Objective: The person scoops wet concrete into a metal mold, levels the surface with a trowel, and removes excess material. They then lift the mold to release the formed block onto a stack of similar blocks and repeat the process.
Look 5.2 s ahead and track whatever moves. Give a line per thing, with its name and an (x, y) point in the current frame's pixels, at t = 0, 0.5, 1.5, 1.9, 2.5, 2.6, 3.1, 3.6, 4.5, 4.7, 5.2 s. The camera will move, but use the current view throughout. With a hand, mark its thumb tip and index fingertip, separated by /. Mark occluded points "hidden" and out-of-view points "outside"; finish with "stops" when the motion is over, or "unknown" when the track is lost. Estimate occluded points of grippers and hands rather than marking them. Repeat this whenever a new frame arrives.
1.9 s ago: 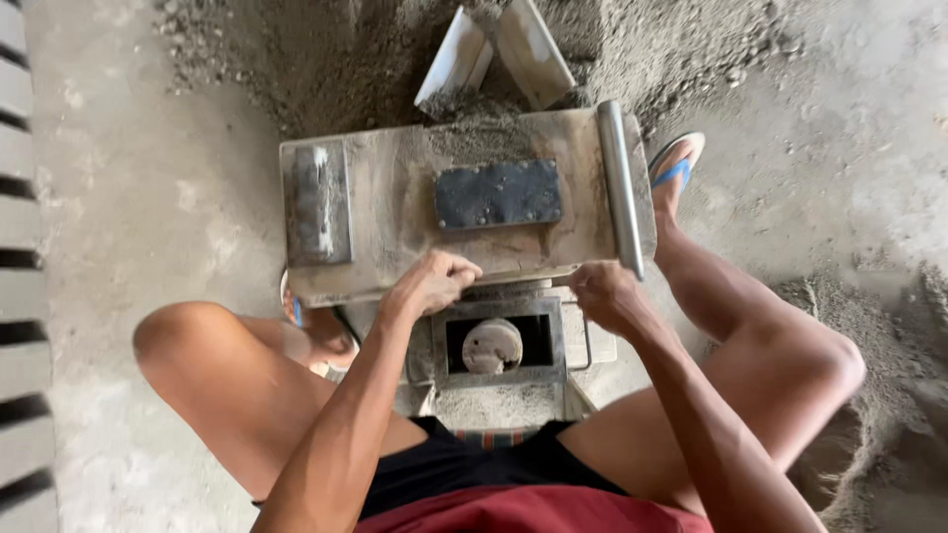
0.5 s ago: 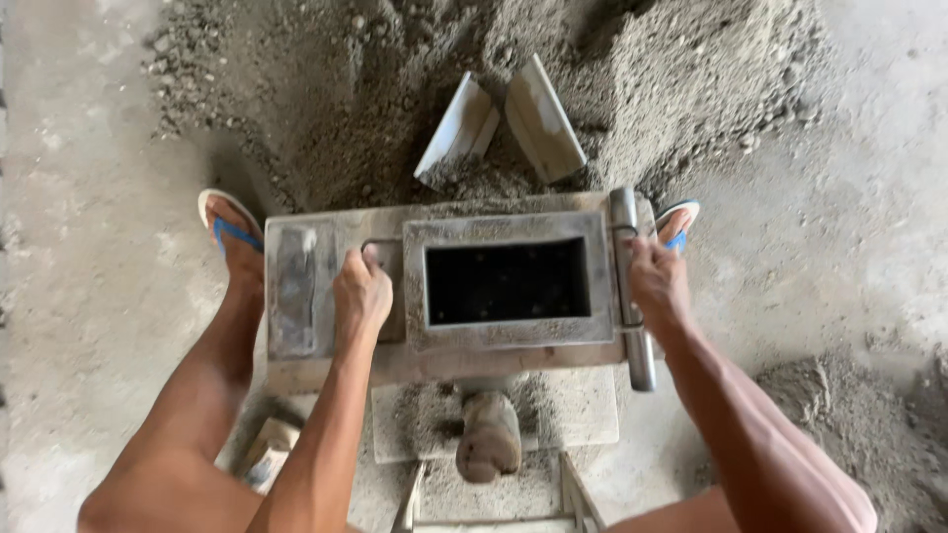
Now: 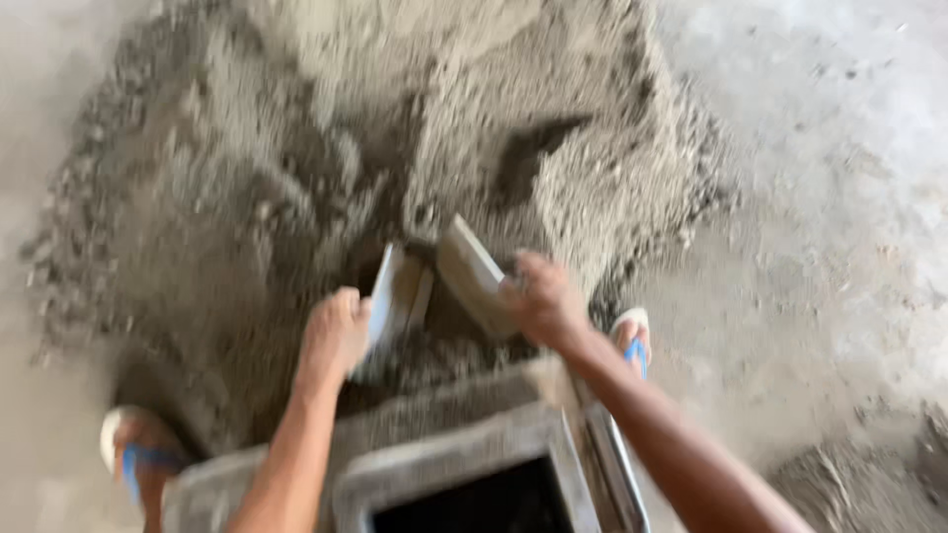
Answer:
pale metal scraper plate: (391, 303) outside (97, 64) (182, 137) (61, 240) outside (80, 285) (229, 184) (188, 195) (244, 173) (130, 346)
cement-stained metal scraper plate: (477, 277) (691, 25) (329, 29) (295, 71) (208, 130) (139, 195) (159, 197) (276, 116) (262, 161) (320, 146) (185, 233)
left hand: (366, 316)/(358, 313) (517, 3)/outside (123, 98)/(108, 96) (193, 142)/(194, 150) (72, 261)/(85, 266) (2, 328)/(20, 337) (86, 281)/(106, 296) (219, 211)/(228, 214) (193, 218)/(201, 221) (254, 204)/(257, 202) (109, 346)/(123, 355)
right hand: (506, 300)/(515, 272) (701, 35)/(705, 47) (346, 40)/(343, 39) (297, 76)/(300, 78) (217, 136)/(215, 137) (115, 210)/(99, 209) (145, 204)/(131, 210) (279, 142)/(280, 139) (268, 179)/(229, 158) (322, 158)/(297, 137) (177, 239)/(144, 217)

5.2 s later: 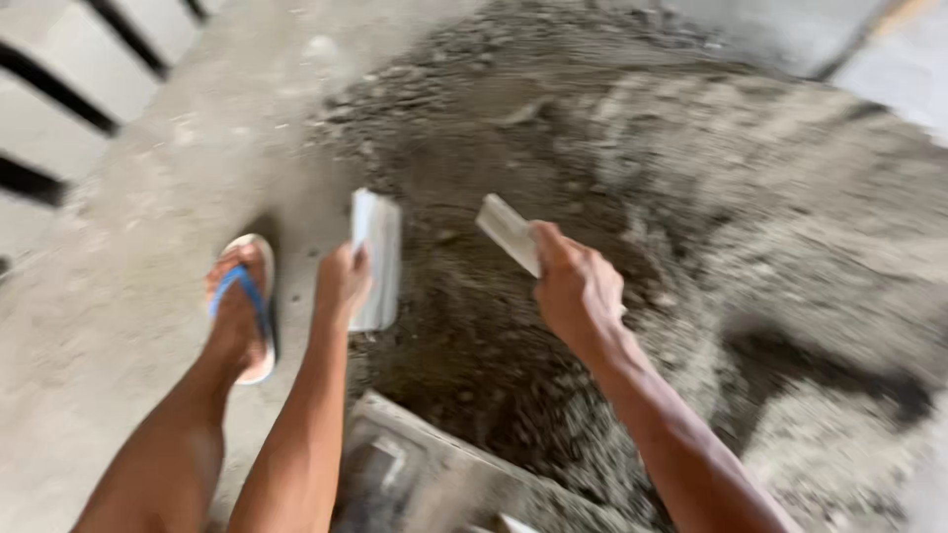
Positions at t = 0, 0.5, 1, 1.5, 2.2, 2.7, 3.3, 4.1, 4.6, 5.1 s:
pale metal scraper plate: (373, 261) (353, 254) (580, 294) (660, 285) (597, 392) (620, 363) outside outside outside outside
cement-stained metal scraper plate: (530, 249) (448, 218) (758, 361) (793, 350) (738, 457) (709, 426) outside outside outside outside
left hand: (369, 255)/(364, 263) (246, 243)/(234, 240) (566, 318)/(554, 323) (622, 314)/(612, 307) (572, 414)/(554, 417) (578, 405)/(574, 403) outside outside outside outside
right hand: (547, 269)/(536, 230) (449, 233)/(436, 229) (764, 370)/(742, 355) (777, 380)/(773, 367) (729, 472)/(717, 489) (685, 451)/(670, 446) outside outside outside outside

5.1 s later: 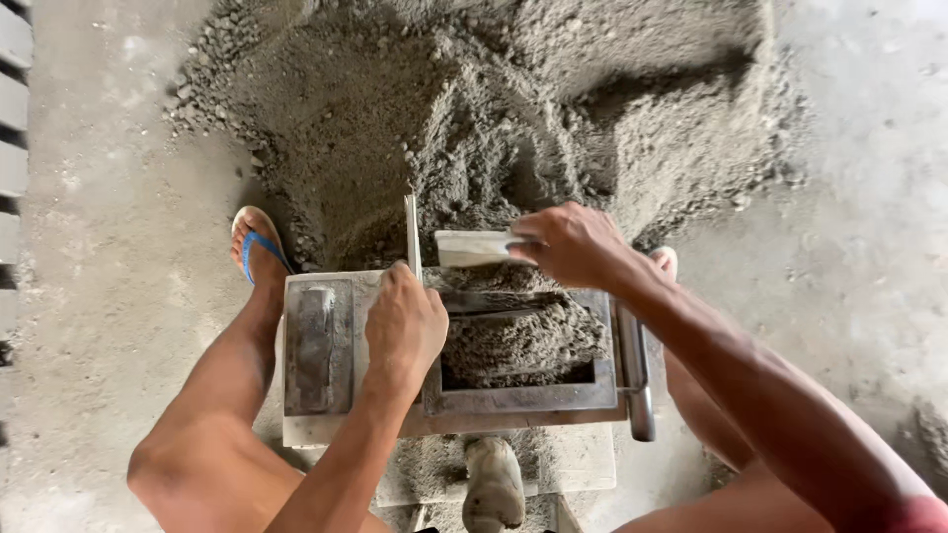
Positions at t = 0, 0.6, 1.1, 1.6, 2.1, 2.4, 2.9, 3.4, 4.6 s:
pale metal scraper plate: (413, 252) (471, 318) (535, 322) (464, 271) (482, 280) (498, 294) (395, 244) (481, 190) (481, 190)
cement-stained metal scraper plate: (496, 247) (581, 314) (539, 367) (535, 322) (577, 430) (544, 354) (621, 235) (553, 189) (553, 189)
left hand: (428, 303)/(411, 287) (479, 390)/(461, 357) (491, 345)/(532, 329) (454, 347)/(445, 309) (451, 345)/(470, 303) (454, 353)/(484, 330) (393, 263)/(381, 256) (425, 220)/(428, 221) (225, 313)/(237, 317)
right hand: (520, 258)/(512, 248) (618, 368)/(596, 330) (582, 393)/(562, 391) (587, 340)/(557, 332) (628, 424)/(594, 417) (609, 376)/(597, 379) (624, 251)/(633, 270) (617, 244)/(626, 231) (408, 284)/(405, 263)

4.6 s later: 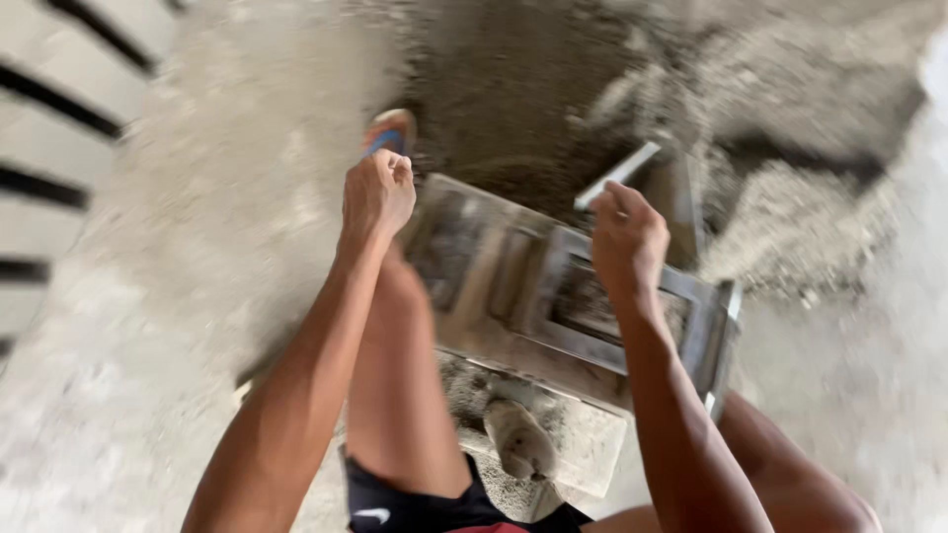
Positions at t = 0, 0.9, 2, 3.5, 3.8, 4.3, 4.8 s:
wooden press block with handle: hidden (270, 328) (673, 313) (634, 316) (633, 309) (644, 311) (640, 314)
steel pipe: (723, 349) hidden (699, 433) (733, 365) (701, 376) (760, 354) (631, 386)
left hand: (400, 172)/(400, 182) (277, 348)/(254, 310) (722, 369)/(723, 318) (581, 352)/(604, 278) stops
right hand: (616, 208)/(612, 191) (265, 255)/(289, 290) (690, 440)/(691, 452) (767, 361)/(726, 373) (747, 358)/(711, 385) (799, 371)/(753, 383) (674, 373)/(645, 398)

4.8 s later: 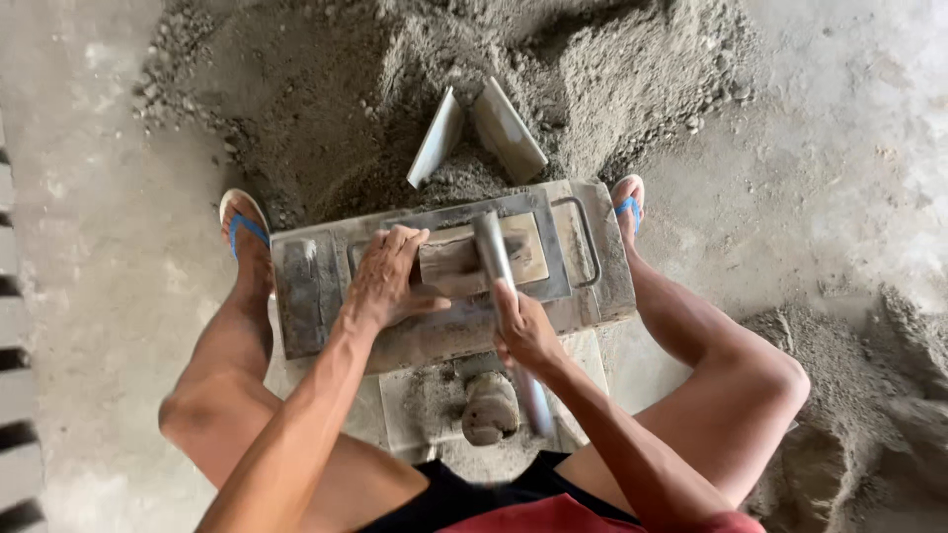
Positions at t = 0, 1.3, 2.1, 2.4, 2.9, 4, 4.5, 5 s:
wooden press block with handle: (474, 256) (136, 358) hidden hidden (322, 425) stops
steel pipe: (511, 318) (577, 261) stops
flat rectangular trowel blade: hidden hidden hidden hidden hidden (739, 466) (849, 458) (745, 272)
left hand: (448, 319)/(427, 246) (130, 418)/(55, 404) (259, 305)/(239, 277) (503, 261)/(500, 224) (554, 256)/(528, 214) (939, 457)/(889, 433) outside/(910, 379) (567, 208)/(563, 182)
right hand: (503, 295)/(500, 329) (139, 401)/(69, 368) (340, 327)/(316, 316) (533, 267)/(546, 232) (593, 217)/(616, 176) (734, 455)/(724, 465) (830, 464)/(830, 469) (724, 302)/(740, 292)

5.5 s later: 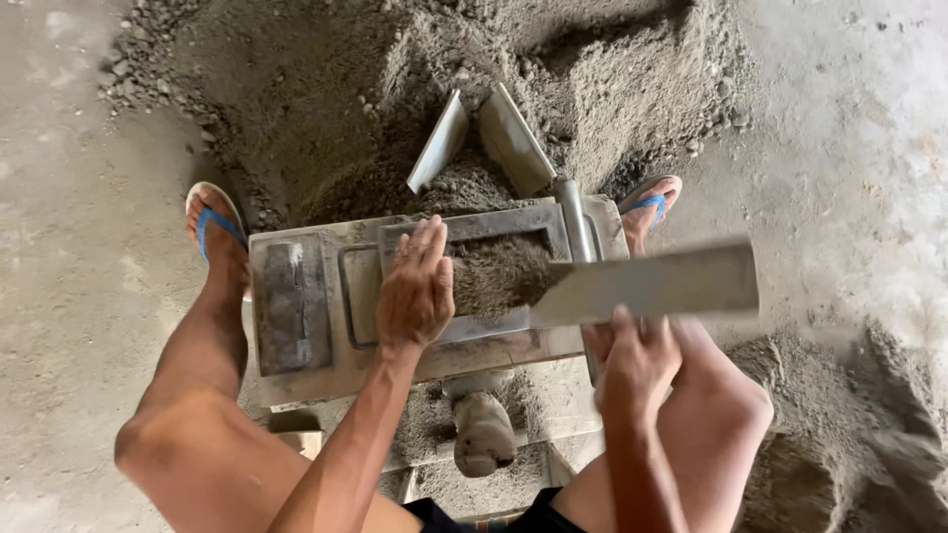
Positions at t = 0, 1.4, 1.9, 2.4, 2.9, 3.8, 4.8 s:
flat rectangular trowel blade: (644, 284) (563, 224) (502, 232) (465, 275) (489, 289) (542, 264) (900, 486)
left hand: (447, 269)/(447, 234) (423, 255)/(426, 220) (419, 255)/(421, 221) (335, 279)/(345, 233) (392, 272)/(392, 232) (445, 264)/(446, 223) outside/(914, 425)
right hand: (612, 308)/(627, 295) (583, 227)/(592, 218) (545, 218)/(548, 220) (469, 291)/(491, 291) (503, 308)/(528, 274) (559, 284)/(573, 283) (893, 503)/(895, 485)

